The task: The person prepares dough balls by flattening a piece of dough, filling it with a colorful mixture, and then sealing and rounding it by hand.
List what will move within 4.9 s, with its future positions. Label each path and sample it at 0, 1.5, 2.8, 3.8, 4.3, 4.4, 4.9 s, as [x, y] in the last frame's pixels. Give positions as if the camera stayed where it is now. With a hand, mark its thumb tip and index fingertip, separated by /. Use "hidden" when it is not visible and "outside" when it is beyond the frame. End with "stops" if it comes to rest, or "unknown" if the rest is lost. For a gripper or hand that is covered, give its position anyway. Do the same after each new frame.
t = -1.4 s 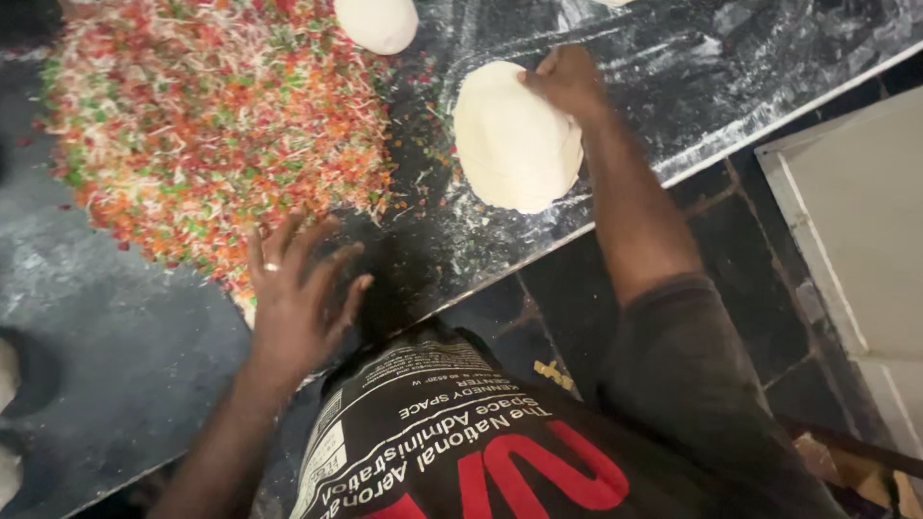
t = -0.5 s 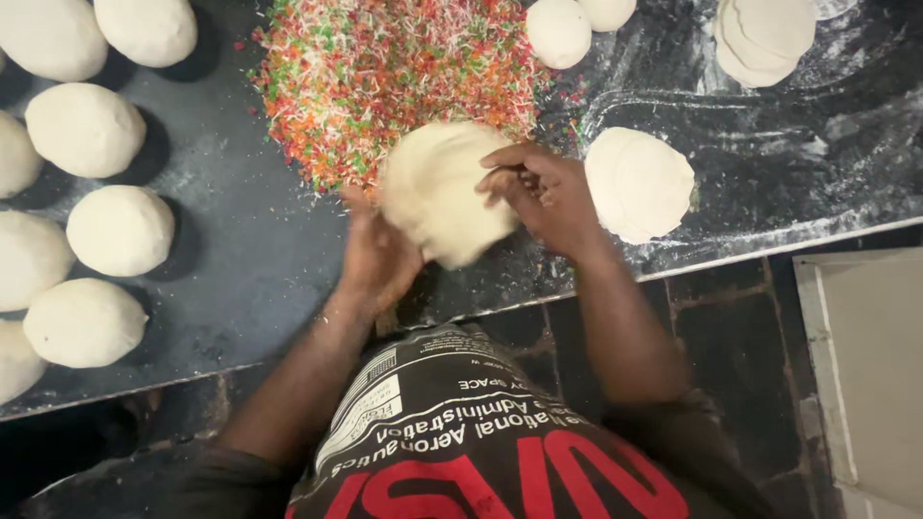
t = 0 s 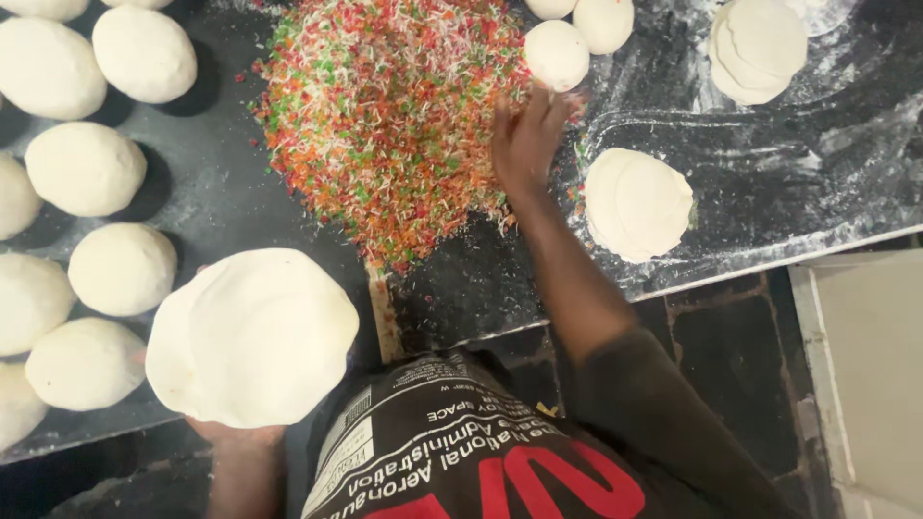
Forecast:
white dough piece: [252, 337] [325, 280] [370, 233] [427, 241] [400, 271] [420, 256] [262, 295]
left hand: [138, 366]/[220, 295] [242, 252]/[321, 226] [344, 195]/[361, 193] [411, 207]/[435, 191] [380, 214]/[416, 202] [380, 198]/[425, 200] [279, 289]/[256, 278]
right hand: [487, 106]/[525, 83] [360, 164]/[358, 122] [381, 232]/[379, 200] [404, 229]/[389, 207] [382, 273]/[377, 224] [416, 244]/[395, 209] [278, 303]/[272, 277]

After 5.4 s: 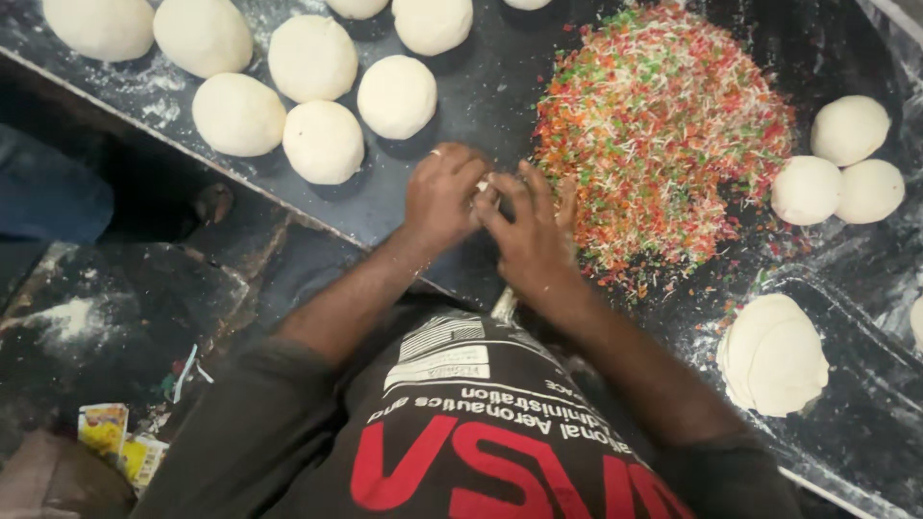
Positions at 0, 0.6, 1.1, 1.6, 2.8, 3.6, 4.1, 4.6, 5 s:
white dough piece: [479, 192] [551, 190] outside hidden hidden outside stops
white dough piece: [773, 355] [773, 355] [773, 355] [746, 357] [727, 278] [543, 187] [592, 229] [632, 202] [639, 245]
left hand: [490, 191]/[484, 175] [568, 213]/[551, 144] outside [493, 266]/[501, 258] [552, 235]/[580, 246] [408, 147]/[481, 152] [494, 171]/[557, 186] [507, 151]/[579, 158] [575, 191]/[598, 205]
right hand: [508, 252]/[484, 207] [616, 170]/[537, 166] [641, 238]/[609, 234] [806, 376]/[819, 372] [658, 294]/[675, 263] [538, 199]/[574, 149] [590, 191]/[604, 161] [607, 242]/[644, 205] [607, 230]/[613, 218]

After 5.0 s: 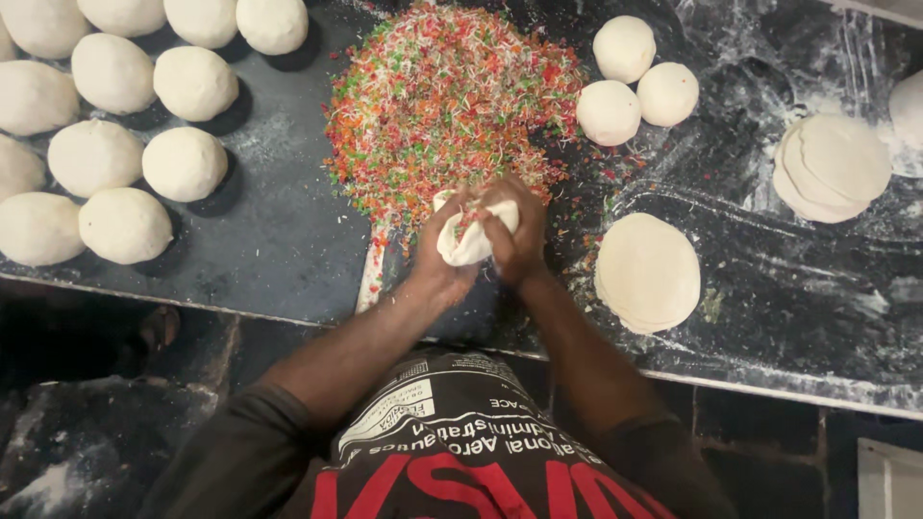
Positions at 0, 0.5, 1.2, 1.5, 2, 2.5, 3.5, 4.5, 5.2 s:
white dough piece: [473, 226] [484, 229] [487, 253] [512, 258] [447, 274] [344, 257] [350, 260] hidden hidden
white dough piece: [648, 272] [648, 272] [648, 272] [648, 272] [648, 272] [648, 272] [648, 272] [681, 268] [675, 269]
left hand: [449, 186]/[477, 189] [470, 186]/[473, 185] [505, 198]/[517, 197] [539, 200]/[555, 195] [474, 191]/[499, 193] [397, 234]/[383, 218] [395, 236]/[367, 195] [316, 194]/[310, 193] [444, 277]/[442, 270]
right hand: [479, 213]/[487, 198] [502, 223]/[505, 203] [520, 212]/[509, 201] [529, 235]/[527, 201] [463, 253]/[472, 209] [386, 242]/[387, 221] [448, 186]/[388, 213] [703, 259]/[725, 250] [693, 244]/[707, 240]

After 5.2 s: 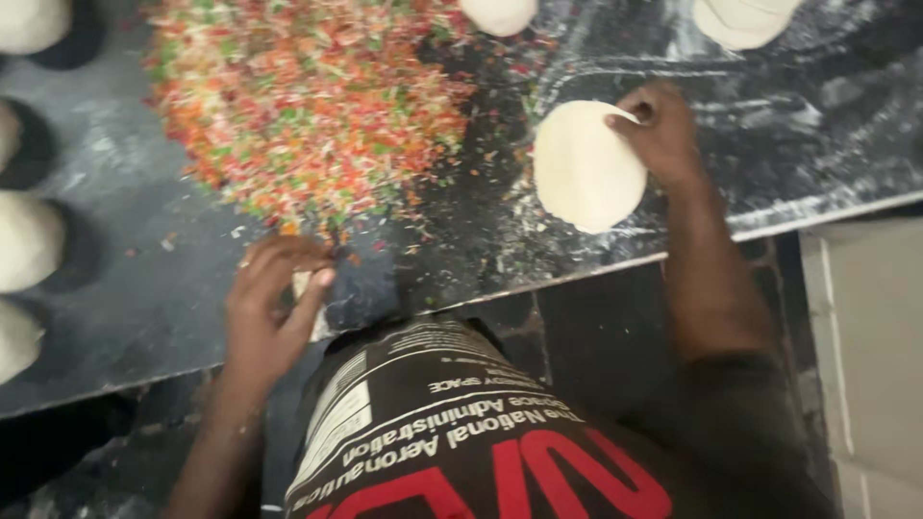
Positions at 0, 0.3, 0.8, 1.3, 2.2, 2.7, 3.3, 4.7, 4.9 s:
white dough piece: [588, 164] [585, 165] [588, 166] [518, 166] [86, 350] [184, 308] [210, 256] [329, 188] [369, 177]
left hand: [325, 273]/[321, 266] [308, 277]/[302, 275] [307, 282]/[300, 276] [330, 233]/[376, 201] [24, 354]/[93, 266] [113, 315]/[188, 249] [142, 224]/[221, 167] [319, 151]/[324, 137] [340, 134]/[343, 127]
right hand: [609, 122]/[622, 113] [589, 120]/[600, 100] [606, 145]/[617, 125] [513, 146]/[507, 115] [370, 130]/[357, 108] [366, 195]/[382, 93] [354, 162]/[338, 124] [355, 158]/[347, 134] [388, 145]/[393, 135]

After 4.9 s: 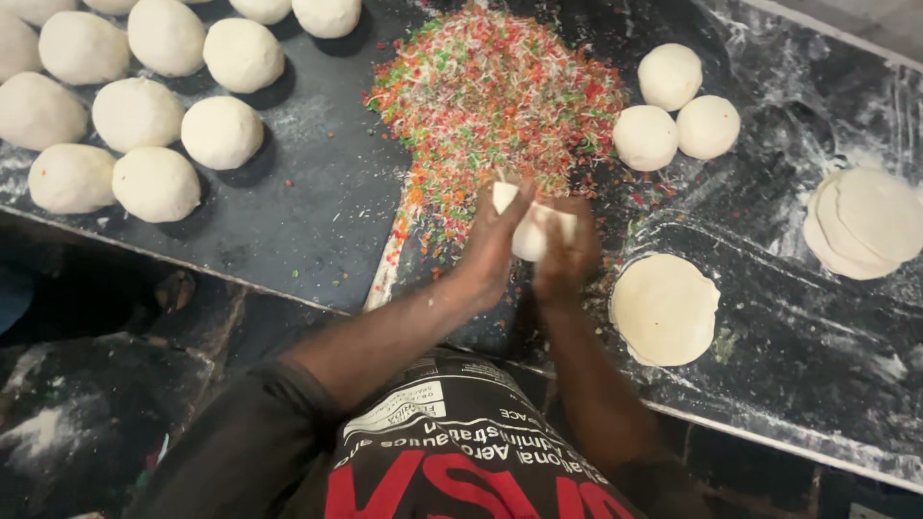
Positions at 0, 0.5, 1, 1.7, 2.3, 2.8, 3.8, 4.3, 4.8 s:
white dough piece: [531, 226] [550, 241] [511, 245] [465, 248] [392, 212] [463, 221] hidden hidden hidden
white dough piece: [665, 310] [665, 310] [665, 310] [665, 310] [665, 310] [665, 310] [665, 310] [661, 256] [679, 323]
left hand: [514, 188]/[512, 185] [543, 216]/[553, 203] [522, 200]/[542, 204] [480, 204]/[493, 205] [400, 206]/[388, 191] [453, 205]/[444, 177] outside unknown
right hand: [549, 213]/[550, 208] [576, 215]/[561, 193] [508, 250]/[515, 214] [478, 231]/[467, 209] [415, 239]/[389, 209] [501, 185]/[441, 185] [648, 207]/[641, 206] [699, 249]/[706, 252] [725, 318]/[727, 323]

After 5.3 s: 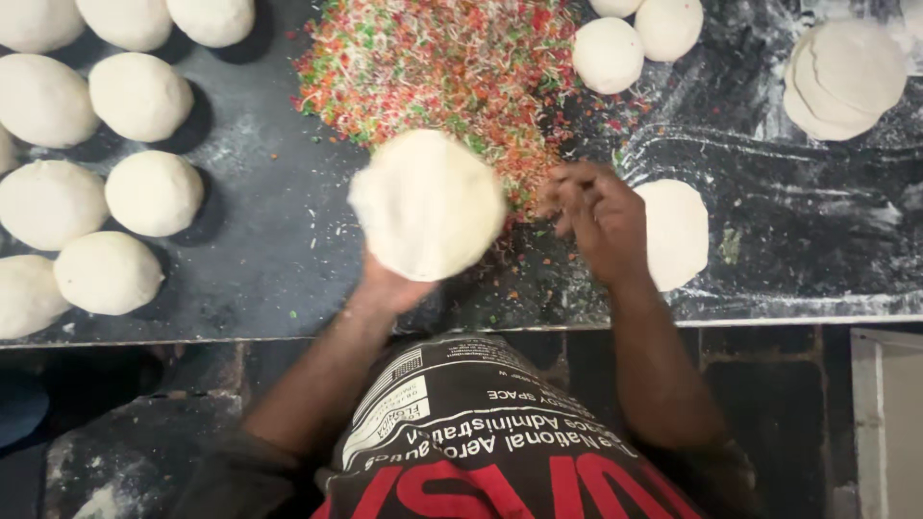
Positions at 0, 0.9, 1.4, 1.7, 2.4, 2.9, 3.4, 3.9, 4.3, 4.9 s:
white dough piece: [427, 203] [291, 274] [359, 226] [376, 201] [388, 177] [425, 197] [432, 231] [530, 221] [527, 210] [458, 269]
left hand: [363, 197]/[420, 174] [219, 278]/[268, 247] [285, 212]/[337, 191] [308, 182]/[361, 162] [337, 143]/[400, 116] [430, 162]/[454, 153] [426, 169]/[451, 169] [449, 173]/[473, 169] [475, 204]/[490, 179] [478, 192]/[487, 185]
right hand: [563, 191]/[560, 174] [465, 145]/[471, 105] [452, 157]/[476, 85] [458, 152]/[460, 113] [499, 132]/[495, 112] [464, 178]/[465, 141] [478, 178]/[466, 162] [472, 185]/[472, 160] [463, 217]/[478, 171] [496, 210]/[496, 174]

